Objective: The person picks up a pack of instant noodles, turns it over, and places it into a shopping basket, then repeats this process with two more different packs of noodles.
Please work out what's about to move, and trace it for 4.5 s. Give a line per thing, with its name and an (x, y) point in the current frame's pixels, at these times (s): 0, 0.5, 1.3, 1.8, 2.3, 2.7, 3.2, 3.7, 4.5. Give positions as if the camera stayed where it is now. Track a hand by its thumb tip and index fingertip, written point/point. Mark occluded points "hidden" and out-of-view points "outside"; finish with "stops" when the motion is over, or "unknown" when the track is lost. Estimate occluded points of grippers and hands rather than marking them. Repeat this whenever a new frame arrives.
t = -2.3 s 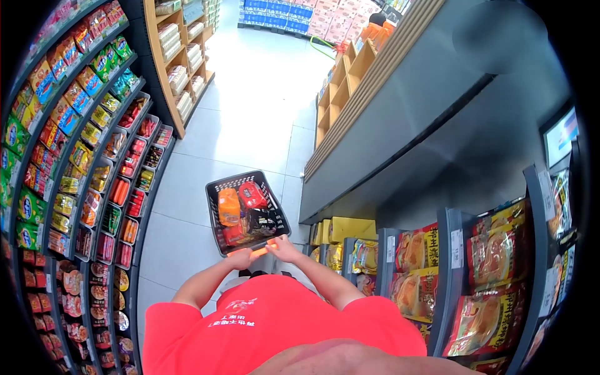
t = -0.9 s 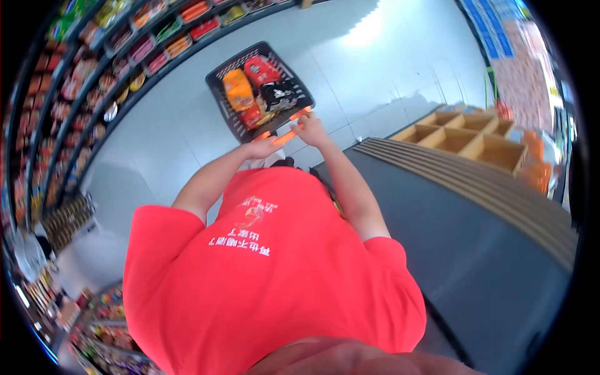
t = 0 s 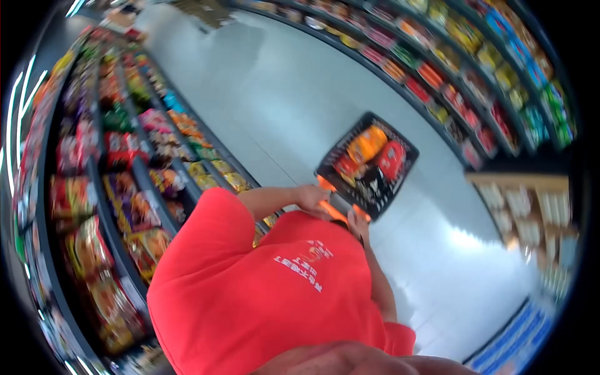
black wheeled shopping basket with orange handle: (367, 166) (360, 177) (347, 176) (344, 171) (347, 170) (346, 172) (335, 167) (315, 158) (290, 151)
left hand: (324, 213)/(325, 202) (331, 230)/(326, 218) (350, 233)/(343, 225) (373, 220)/(359, 215) (382, 212)/(369, 217) (387, 209)/(375, 211) (371, 199)/(360, 203) (353, 188)/(343, 190) (335, 178)/(330, 179)
right hand: (349, 213)/(351, 219) (357, 229)/(359, 226) (376, 227)/(375, 225) (389, 200)/(386, 194) (395, 190)/(392, 183) (395, 182)/(392, 175) (378, 169)/(376, 164) (358, 157)/(356, 153) (341, 162)/(338, 152)

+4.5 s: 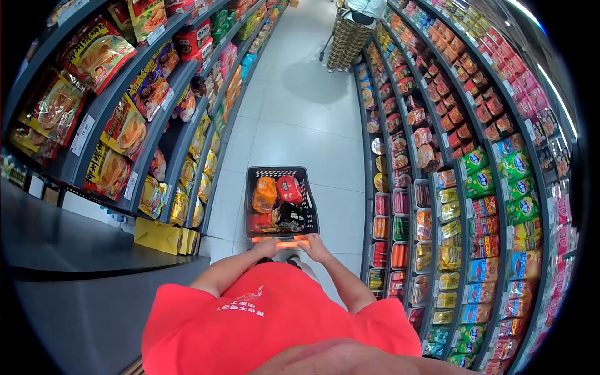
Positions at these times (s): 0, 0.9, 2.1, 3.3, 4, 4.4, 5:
black wheeled shopping basket with orange handle: (280, 202) (278, 211) (285, 201) (285, 201) (277, 195) (272, 193) (277, 173)
right hand: (299, 245)/(304, 237) (300, 241)/(299, 247) (300, 246)/(297, 245) (301, 248)/(298, 241) (287, 237)/(292, 234) (280, 235)/(287, 228) (285, 217)/(288, 208)

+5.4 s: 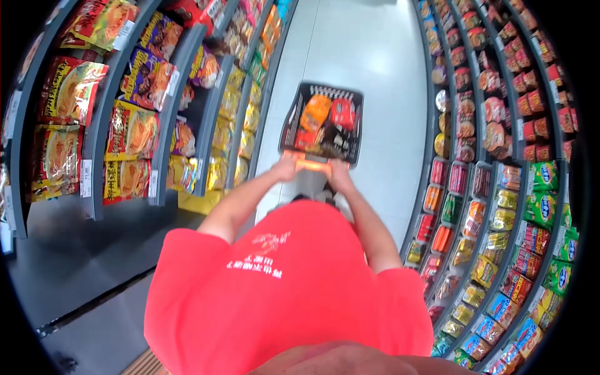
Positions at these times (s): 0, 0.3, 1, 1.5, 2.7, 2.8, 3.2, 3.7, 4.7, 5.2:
black wheeled shopping basket with orange handle: (323, 124) (332, 113) (333, 111) (332, 111) (327, 97) (326, 92) (316, 70) (311, 44) (327, 2) outside
left hand: (303, 167)/(300, 157) (308, 155)/(306, 144) (308, 153)/(306, 142) (307, 154)/(305, 143) (312, 143)/(303, 139) (314, 137)/(304, 133) (318, 112)/(311, 108) (314, 76)/(308, 76) (319, 23)/(315, 25) (323, 2)/(318, 4)
right hand: (322, 170)/(328, 164) (325, 157)/(332, 154) (325, 156)/(331, 152) (327, 156)/(332, 152) (330, 142)/(334, 140) (331, 135)/(335, 132) (332, 110)/(338, 107) (328, 76)/(336, 76) (332, 22)/(338, 25) (335, 0)/(340, 4)

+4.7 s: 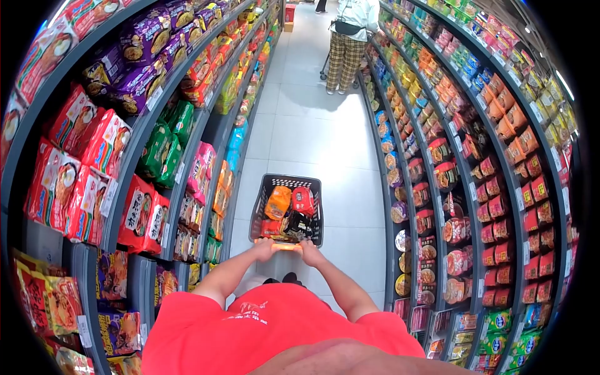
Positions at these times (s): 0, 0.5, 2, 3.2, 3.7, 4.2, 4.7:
black wheeled shopping basket with orange handle: (288, 209) (287, 170) (298, 91) (297, 60) (300, 53) (297, 46) (296, 40)
left hand: (279, 250)/(274, 244) (283, 206)/(276, 204) (296, 111)/(291, 112) (293, 72)/(289, 75) (292, 65)/(291, 67) (294, 56)/(291, 58) (295, 47)/(292, 49)
right hand: (295, 249)/(300, 245) (297, 206)/(302, 204) (308, 109)/(309, 109) (302, 70)/(305, 73) (302, 60)/(305, 63) (302, 54)/(304, 56) (302, 46)/(304, 49)

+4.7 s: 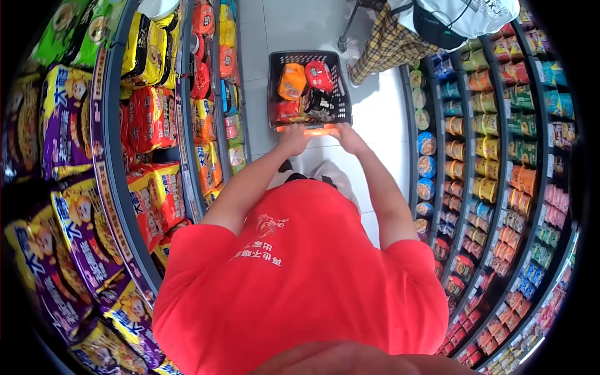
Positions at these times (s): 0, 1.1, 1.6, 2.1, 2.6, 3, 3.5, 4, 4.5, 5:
black wheeled shopping basket with orange handle: (308, 89) (318, 12) outside outside outside outside outside outside outside outside
left hand: (312, 136)/(303, 128) (310, 58)/(298, 55) (300, 29)/(291, 28) (290, 1)/outside outside outside outside outside outside outside
right hand: (331, 133)/(334, 128) (325, 53)/(328, 53) (317, 25)/(319, 25) outside/(309, 1) outside outside outside outside outside outside

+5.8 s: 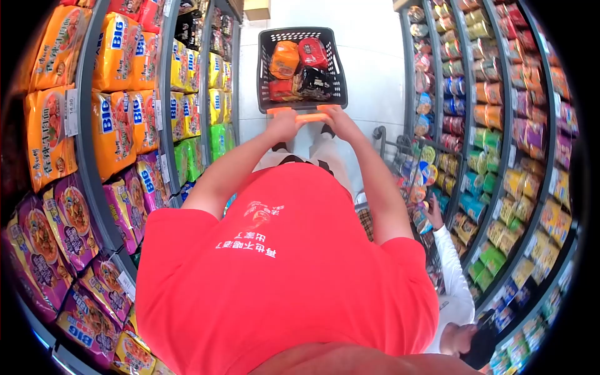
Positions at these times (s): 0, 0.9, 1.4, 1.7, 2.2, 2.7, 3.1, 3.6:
black wheeled shopping basket with orange handle: (301, 69) (287, 49) (287, 52) (289, 57) (284, 50) (287, 46) (288, 65) (288, 65)
black instant noodle pack: (316, 83) (316, 83) (316, 83) (306, 75) (298, 69) (285, 39) (271, 19) (260, 17)
left hand: (305, 123)/(294, 121) (311, 84)/(303, 80) (299, 55)/(291, 62) (301, 52)/(290, 57) (293, 46)/(290, 48) (265, 13)/(264, 16) outside outside
right hand: (323, 118)/(322, 109) (332, 73)/(336, 71) (321, 57)/(324, 55) (322, 56)/(323, 54) (312, 51)/(314, 52) (311, 35)/(316, 42) outside outside

